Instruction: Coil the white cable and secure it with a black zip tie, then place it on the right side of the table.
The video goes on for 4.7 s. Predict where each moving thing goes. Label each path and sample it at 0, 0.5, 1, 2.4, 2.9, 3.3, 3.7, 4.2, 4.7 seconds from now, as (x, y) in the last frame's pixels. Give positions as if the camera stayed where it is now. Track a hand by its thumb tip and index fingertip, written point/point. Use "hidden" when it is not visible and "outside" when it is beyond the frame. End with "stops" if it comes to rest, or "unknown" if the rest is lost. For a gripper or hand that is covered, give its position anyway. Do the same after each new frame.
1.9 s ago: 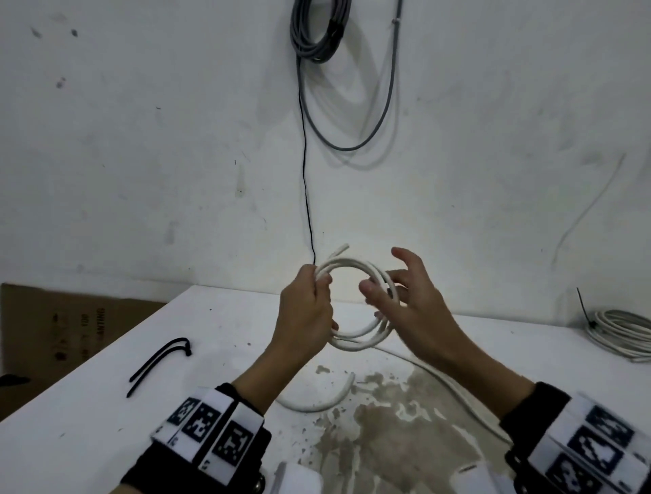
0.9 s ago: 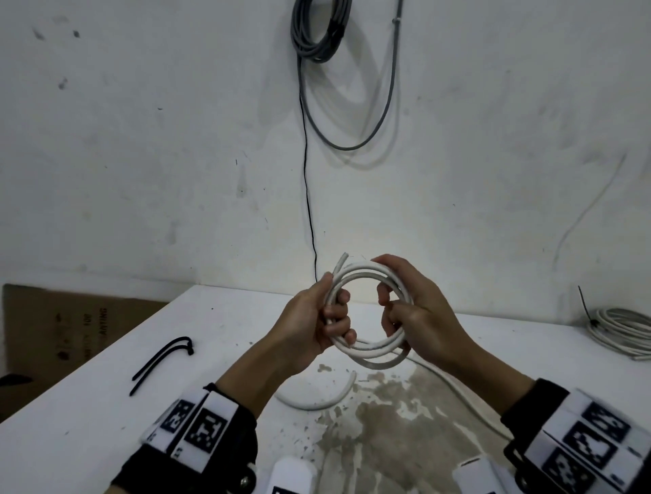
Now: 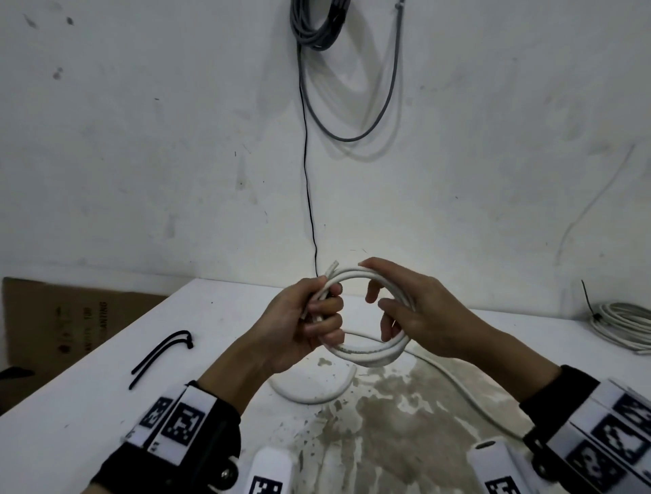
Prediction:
white cable: (364, 316) (344, 351) (224, 350) (202, 361) (293, 366) (369, 341) (412, 360) (412, 365) (402, 367)
black zip tie: (159, 345) (159, 345) (159, 345) (228, 350) (298, 347) (345, 294) (406, 281) (407, 314) (405, 312)
left hand: (331, 276)/(333, 292) (340, 287)/(331, 311) (204, 299)/(212, 329) (207, 311)/(210, 338) (300, 307)/(292, 338) (352, 284)/(356, 310) (396, 294)/(413, 322) (400, 310)/(400, 327) (385, 316)/(391, 329)
right hand: (380, 298)/(356, 274) (353, 299)/(323, 274) (245, 309)/(228, 309) (230, 304)/(228, 312) (309, 300)/(315, 319) (357, 315)/(352, 266) (408, 287)/(402, 287) (422, 300)/(412, 283) (404, 304)/(395, 299)

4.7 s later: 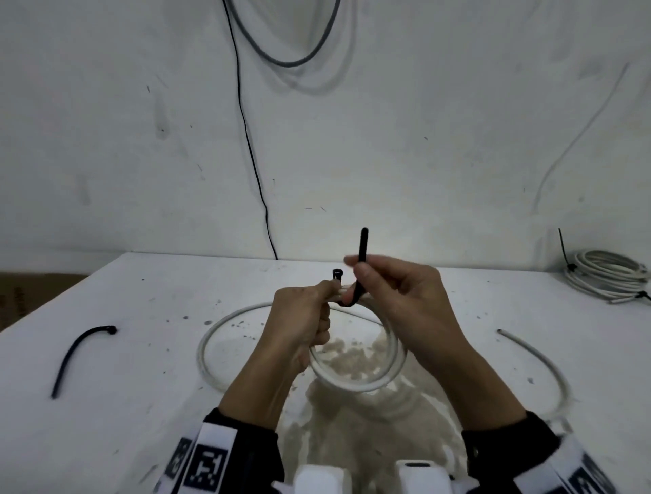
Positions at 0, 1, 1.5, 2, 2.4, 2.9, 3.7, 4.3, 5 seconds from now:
white cable: (357, 344) (357, 346) (358, 343) (349, 338) (347, 314) (360, 333) (363, 338) (373, 354) (380, 361)
black zip tie: (359, 277) (377, 292) (382, 299) (366, 294) (364, 293) (377, 299) (382, 312) (390, 293) (407, 296)
left hand: (337, 284)/(343, 299) (356, 278)/(379, 294) (367, 283)/(375, 307) (352, 276)/(366, 297) (364, 292)/(351, 320) (365, 283)/(380, 287) (373, 293)/(391, 293) (374, 283)/(390, 300) (403, 307)/(398, 337)
right hand: (355, 267)/(343, 261) (371, 282)/(361, 287) (369, 278)/(357, 275) (358, 279)/(352, 256) (369, 279)/(355, 269) (370, 286)/(364, 277) (374, 274)/(372, 281) (392, 252)/(376, 269) (399, 271)/(397, 276)

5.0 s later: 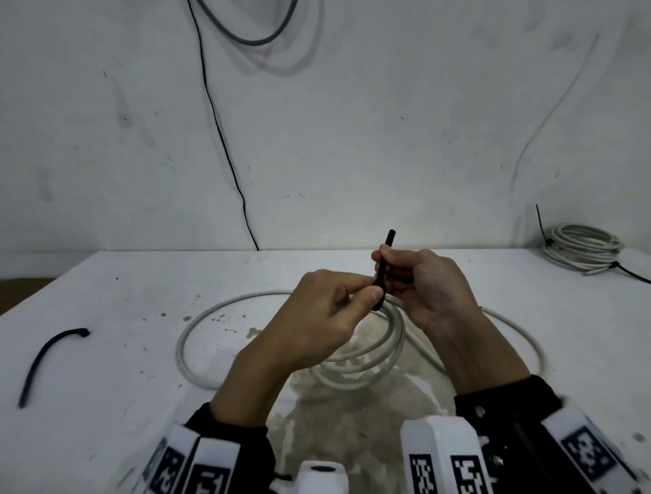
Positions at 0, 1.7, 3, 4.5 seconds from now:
white cable: (285, 292) (285, 292) hidden (187, 251)

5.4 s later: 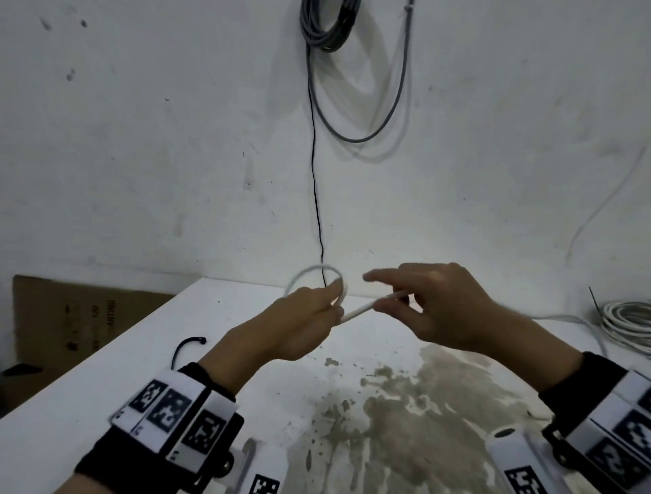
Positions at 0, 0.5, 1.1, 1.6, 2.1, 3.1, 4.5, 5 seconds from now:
white cable: (361, 310) (373, 305) (361, 284) (362, 288) (305, 236) (305, 295) (300, 268) (323, 279)
left hand: (341, 301)/(348, 299) (336, 268)/(352, 287) (319, 241)/(345, 273) (327, 242)/(327, 280) (225, 209)/(227, 236) (339, 320)/(310, 318) (286, 212)/(309, 233) (359, 278)/(356, 307)
right hand: (376, 298)/(362, 283) (382, 269)/(398, 301) (385, 248)/(389, 274) (379, 260)/(381, 287) (382, 316)/(368, 294) (401, 302)/(390, 278) (355, 308)/(343, 302) (354, 296)/(357, 330)

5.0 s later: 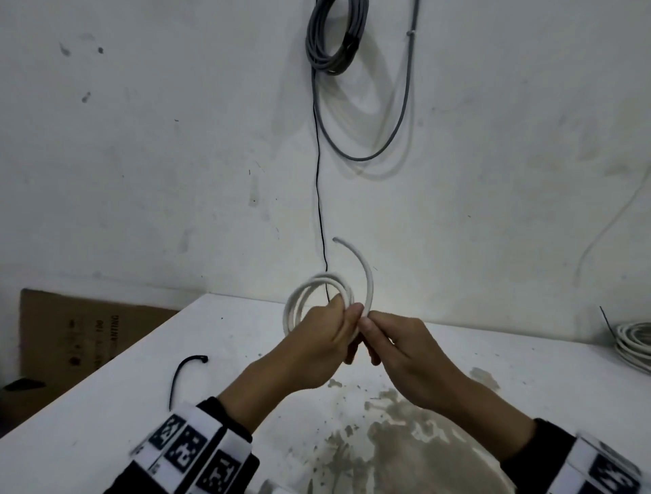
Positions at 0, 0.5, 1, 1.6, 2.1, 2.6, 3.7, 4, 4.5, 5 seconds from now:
white cable: (325, 300) (358, 340) (362, 340) (374, 331) (359, 349) (358, 342) (351, 341) (346, 339) (343, 362) (238, 392)
left hand: (362, 300)/(359, 330) (353, 285)/(354, 318) (343, 302)/(363, 311) (350, 299)/(371, 303) (341, 301)/(340, 321) (332, 299)/(352, 321) (313, 294)/(340, 325) (301, 295)/(316, 335) (317, 323)/(319, 307) (214, 344)/(232, 350)
right hand: (357, 318)/(360, 355) (379, 283)/(356, 288) (372, 286)/(364, 315) (394, 289)/(373, 303) (366, 321)/(354, 310) (384, 312)/(366, 309) (370, 284)/(366, 314) (369, 288)/(363, 314) (345, 305)/(348, 337) (239, 332)/(237, 357)

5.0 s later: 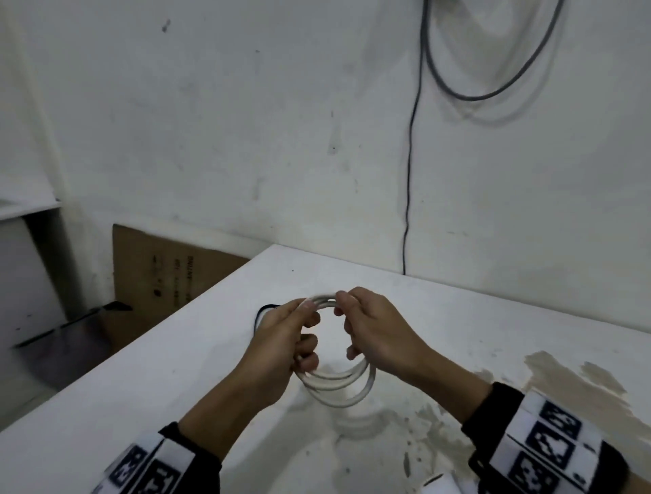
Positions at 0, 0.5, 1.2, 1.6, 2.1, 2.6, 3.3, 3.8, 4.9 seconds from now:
white cable: (334, 351) (248, 344) (272, 336) (334, 332) (431, 340) (483, 382) (482, 346) (501, 342) (499, 346)
black zip tie: (259, 314) (259, 314) (276, 313) (352, 309) (456, 349) (478, 361) (476, 332) (480, 314) (469, 292)
left hand: (310, 298)/(327, 307) (235, 298)/(235, 315) (274, 293)/(285, 306) (326, 284)/(340, 293) (420, 278)/(440, 294) (468, 287)/(486, 348) (465, 271)/(478, 306) (486, 280)/(507, 289) (479, 277)/(495, 291)
right hand: (336, 288)/(331, 314) (277, 280)/(268, 306) (303, 294)/(296, 301) (359, 288)/(351, 306) (454, 285)/(446, 306) (474, 312)/(477, 337) (495, 299)/(471, 270) (507, 292)/(488, 280) (513, 334)/(491, 271)

